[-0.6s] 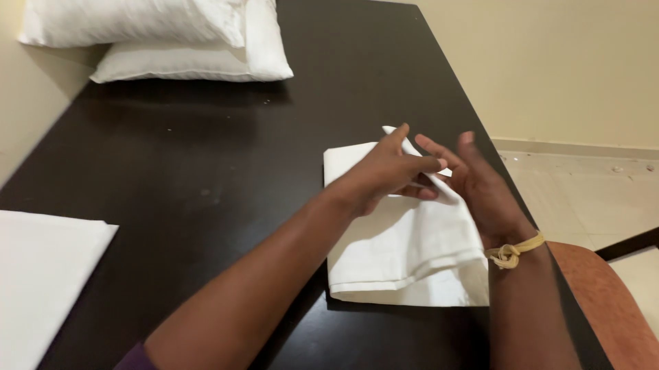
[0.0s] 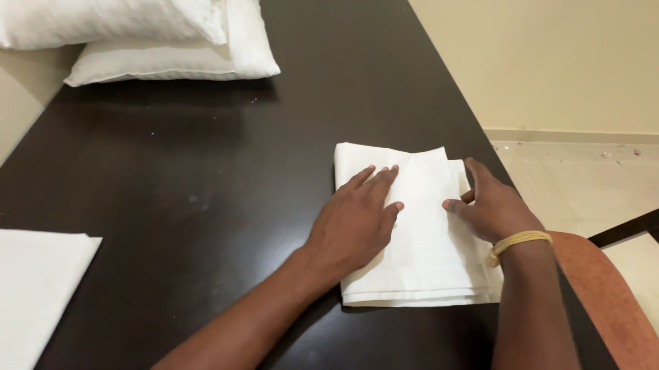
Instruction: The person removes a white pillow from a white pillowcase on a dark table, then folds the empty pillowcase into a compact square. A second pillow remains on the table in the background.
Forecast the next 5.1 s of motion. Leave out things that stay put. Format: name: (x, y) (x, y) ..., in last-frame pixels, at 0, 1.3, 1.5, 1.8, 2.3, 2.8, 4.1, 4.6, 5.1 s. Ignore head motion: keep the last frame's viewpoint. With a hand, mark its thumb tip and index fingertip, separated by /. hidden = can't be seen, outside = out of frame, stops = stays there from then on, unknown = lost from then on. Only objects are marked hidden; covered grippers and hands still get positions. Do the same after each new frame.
white pillowcase: (410, 226) (384, 226) (322, 223) (320, 218) (320, 218) (320, 218) (297, 227) (336, 221) (331, 217)
left hand: (394, 206)/(388, 169) (314, 187)/(307, 162) (280, 247)/(249, 209) (310, 232)/(286, 183) (327, 230)/(321, 184) (319, 251)/(287, 185) (259, 206)/(223, 134) (325, 212)/(338, 184) (365, 241)/(320, 166)
right hand: (440, 203)/(465, 163) (362, 221)/(375, 176) (333, 226)/(332, 172) (321, 238)/(328, 193) (333, 218)/(342, 174) (367, 231)/(391, 182) (308, 164)/(319, 155) (347, 182)/(347, 170) (336, 160)/(324, 166)

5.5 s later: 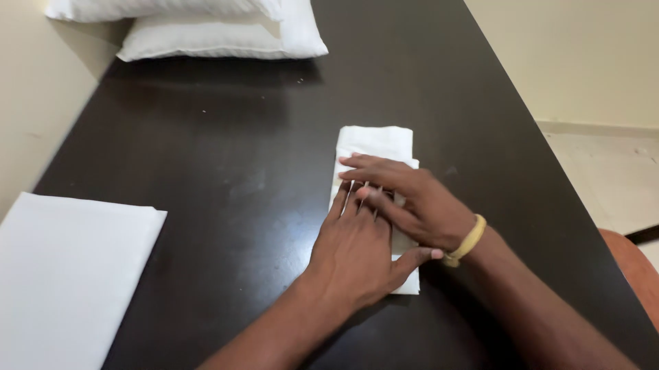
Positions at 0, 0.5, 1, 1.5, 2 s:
white pillowcase: (375, 210) (371, 217) (372, 191) (356, 197) (382, 217)
left hand: (441, 253)/(378, 185) (424, 271)/(364, 208) (373, 246)/(356, 181) (337, 246)/(342, 206) (313, 173)/(326, 163)
right hand: (369, 189)/(354, 163) (356, 205)/(332, 179) (363, 215)/(364, 166) (399, 236)/(395, 177) (415, 148)/(416, 160)

